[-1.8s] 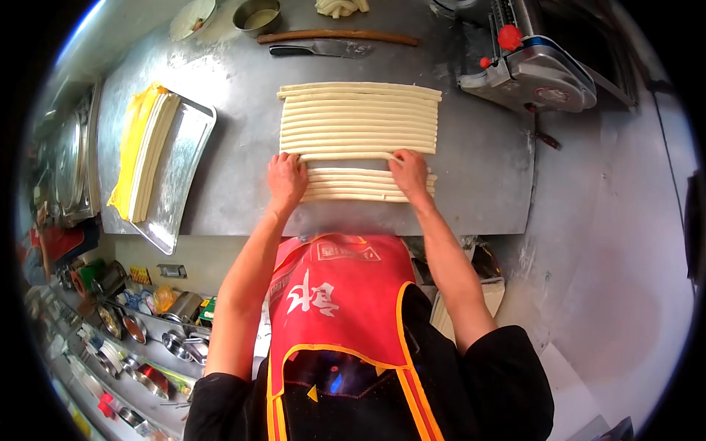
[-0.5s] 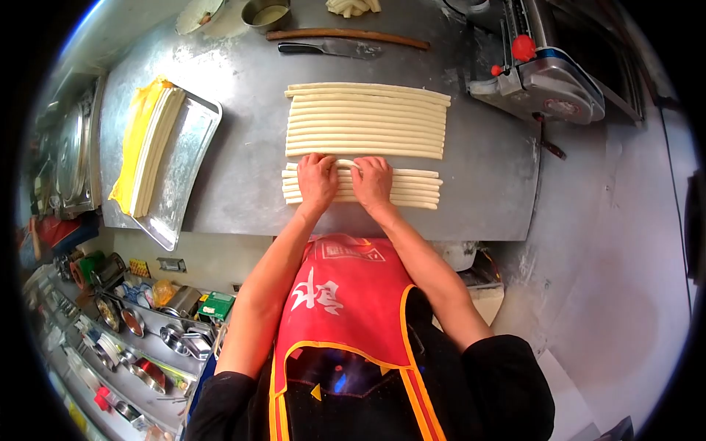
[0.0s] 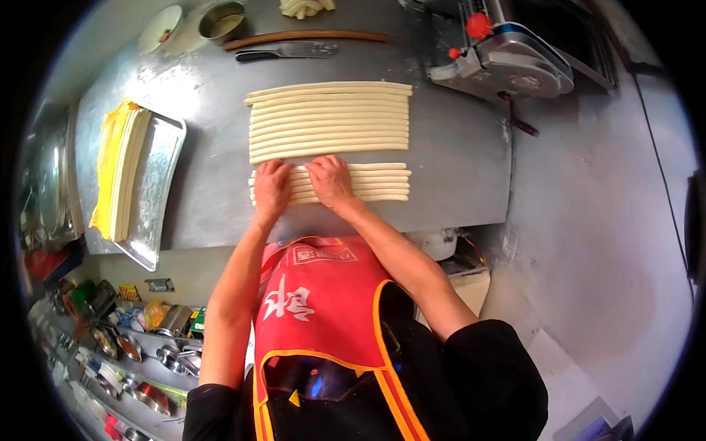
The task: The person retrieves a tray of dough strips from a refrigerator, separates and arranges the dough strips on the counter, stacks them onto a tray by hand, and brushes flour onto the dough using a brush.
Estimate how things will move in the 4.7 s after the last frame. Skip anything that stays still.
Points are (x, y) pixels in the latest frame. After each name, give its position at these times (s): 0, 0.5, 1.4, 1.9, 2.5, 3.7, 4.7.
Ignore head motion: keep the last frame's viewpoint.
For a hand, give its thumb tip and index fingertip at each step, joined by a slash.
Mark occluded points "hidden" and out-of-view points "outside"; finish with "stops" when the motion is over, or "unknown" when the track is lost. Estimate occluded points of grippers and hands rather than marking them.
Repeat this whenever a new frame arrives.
left hand: (286, 174)/(290, 167) (252, 174)/(251, 170) (273, 166)/(275, 155) (289, 162)/(291, 154) (295, 163)/(297, 157) (257, 158)/(251, 159) (272, 159)/(275, 152)
right hand: (315, 172)/(313, 165) (399, 158)/(402, 155) (384, 156)/(382, 147) (345, 158)/(342, 149) (328, 161)/(329, 154) (396, 151)/(398, 145) (322, 153)/(321, 146)

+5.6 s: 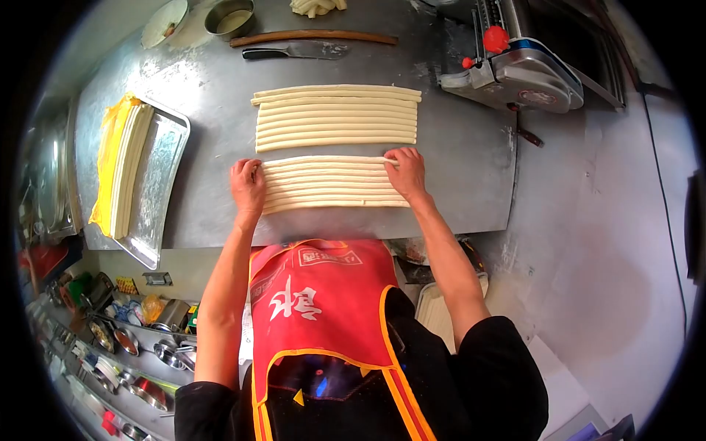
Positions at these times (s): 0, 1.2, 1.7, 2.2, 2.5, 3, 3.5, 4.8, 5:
left hand: (257, 169)/(258, 164) (260, 159)/(261, 152) (278, 155)/(280, 147) (293, 153)/(294, 147) (297, 154)/(298, 150) (267, 161)/(269, 153) (254, 159)/(253, 154) (278, 149)/(280, 140) (286, 147)/(290, 140)
right hand: (388, 162)/(388, 158) (407, 152)/(407, 146) (358, 151)/(355, 143) (332, 153)/(331, 145) (336, 159)/(335, 151) (387, 157)/(387, 151) (410, 146)/(412, 143) (366, 144)/(365, 135) (341, 142)/(341, 136)

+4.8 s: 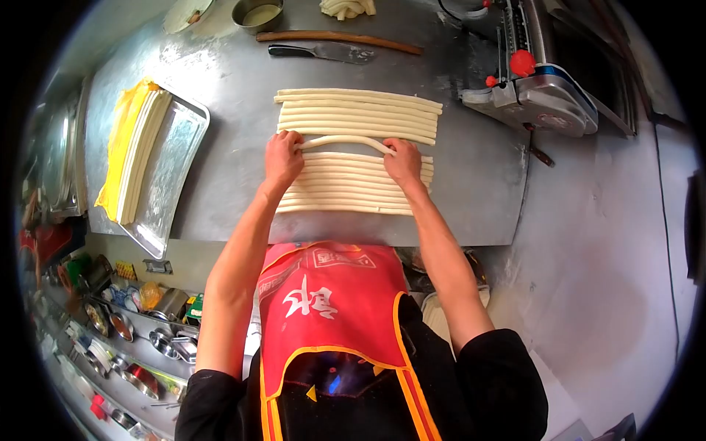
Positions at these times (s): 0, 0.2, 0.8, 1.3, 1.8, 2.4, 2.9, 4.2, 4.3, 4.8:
long dough strip: (349, 139) (344, 139) (353, 151) stops
long dough strip: (356, 131) (356, 131) (356, 131) (356, 131) (356, 133) (346, 138) (351, 143) stops
left hand: (298, 149)/(301, 141) (306, 147)/(311, 141) (306, 149)/(307, 146) (270, 152)/(270, 146) (282, 135)/(278, 139) (289, 139)/(292, 131) (310, 143)/(311, 139) (281, 126)/(278, 129) (283, 128)/(279, 132) (293, 134)/(296, 127)
right hand: (386, 151)/(385, 143) (361, 148)/(361, 141) (353, 152)/(352, 149) (430, 150)/(432, 148) (426, 147)/(428, 143) (348, 140)/(344, 134) (339, 145)/(337, 141) (430, 131)/(432, 136) (430, 134)/(431, 138) (383, 137)/(381, 128)

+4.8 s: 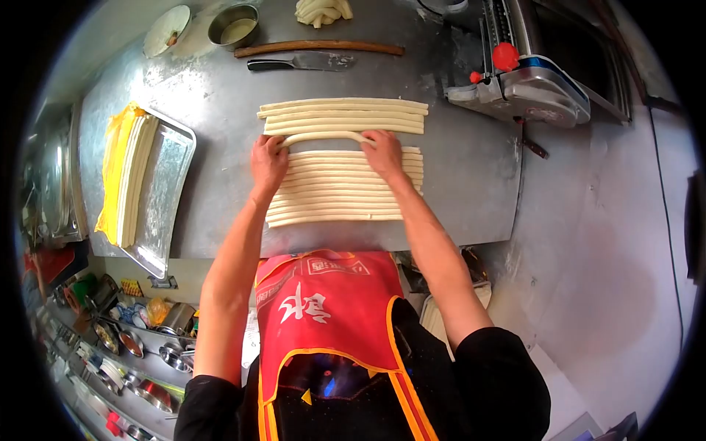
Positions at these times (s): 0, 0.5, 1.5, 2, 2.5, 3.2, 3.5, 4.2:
left hand: (280, 149)/(282, 141) (290, 151)/(291, 143) (269, 134)/(264, 140) (274, 144)/(277, 135) (285, 143)/(290, 136) (272, 148)/(274, 141) (266, 137)/(265, 132) (279, 136)/(280, 126)
right hand: (370, 143)/(367, 134) (330, 147)/(328, 143) (417, 126)/(422, 132) (405, 138)/(406, 129) (359, 136)/(356, 131) (383, 144)/(379, 138) (423, 133)/(424, 131) (388, 132)/(386, 124)

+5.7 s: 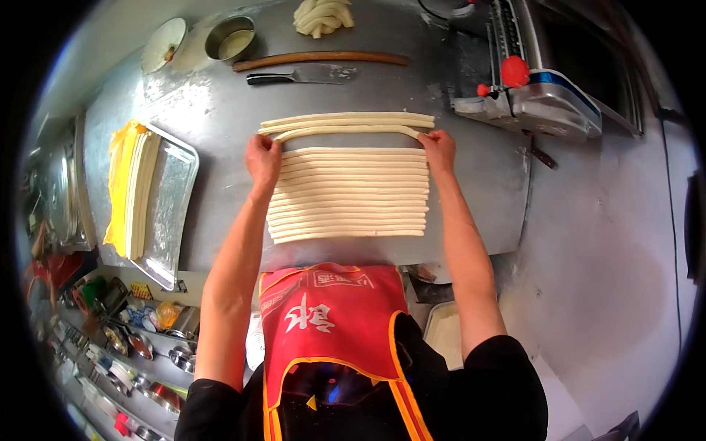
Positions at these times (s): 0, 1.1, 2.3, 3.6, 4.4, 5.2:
long dough strip: (347, 129) (346, 144) (350, 150) (350, 150) hidden hidden
pair of dough strips: (347, 118) (347, 118) (353, 136) (345, 133) stops
bundle of four dough strips: (347, 224) (347, 224) (347, 224) (349, 225) (344, 228) (320, 240)
left hand: (275, 140)/(270, 141) (302, 146)/(302, 143) (296, 137)/(304, 127) (269, 227)/(268, 221) (271, 225)/(270, 225) (256, 260)/(254, 248)
right hand: (420, 135)/(426, 137) (327, 149)/(324, 142) (380, 137)/(376, 128) (421, 223)/(425, 215) (420, 218)/(420, 215) (419, 210)/(419, 191)

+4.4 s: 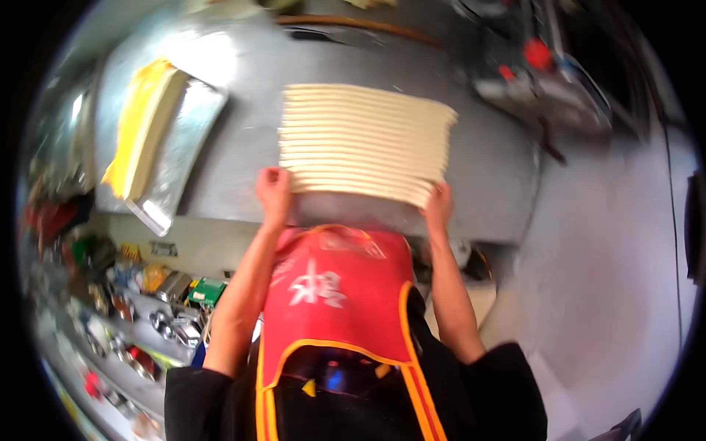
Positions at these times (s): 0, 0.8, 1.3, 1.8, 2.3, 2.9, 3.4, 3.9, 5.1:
bundle of four dough strips: (359, 183) (331, 187) (153, 172) (159, 168) (153, 168) (154, 173) (166, 162) (171, 168) (184, 148)
left hand: (284, 170)/(282, 172) (263, 204)/(263, 191) (151, 236)/(146, 231) (154, 227)/(149, 222) (149, 227)/(143, 220) (156, 200)/(148, 193) (159, 212)/(153, 203) (158, 218)/(155, 209) (284, 144)/(281, 148)
right hand: (434, 186)/(434, 184) (439, 168)/(441, 151) (199, 88)/(199, 80) (201, 92)/(198, 87) (198, 95)/(194, 88) (172, 151)/(163, 140) (184, 146)/(177, 132) (191, 125)/(189, 110) (443, 161)/(442, 166)

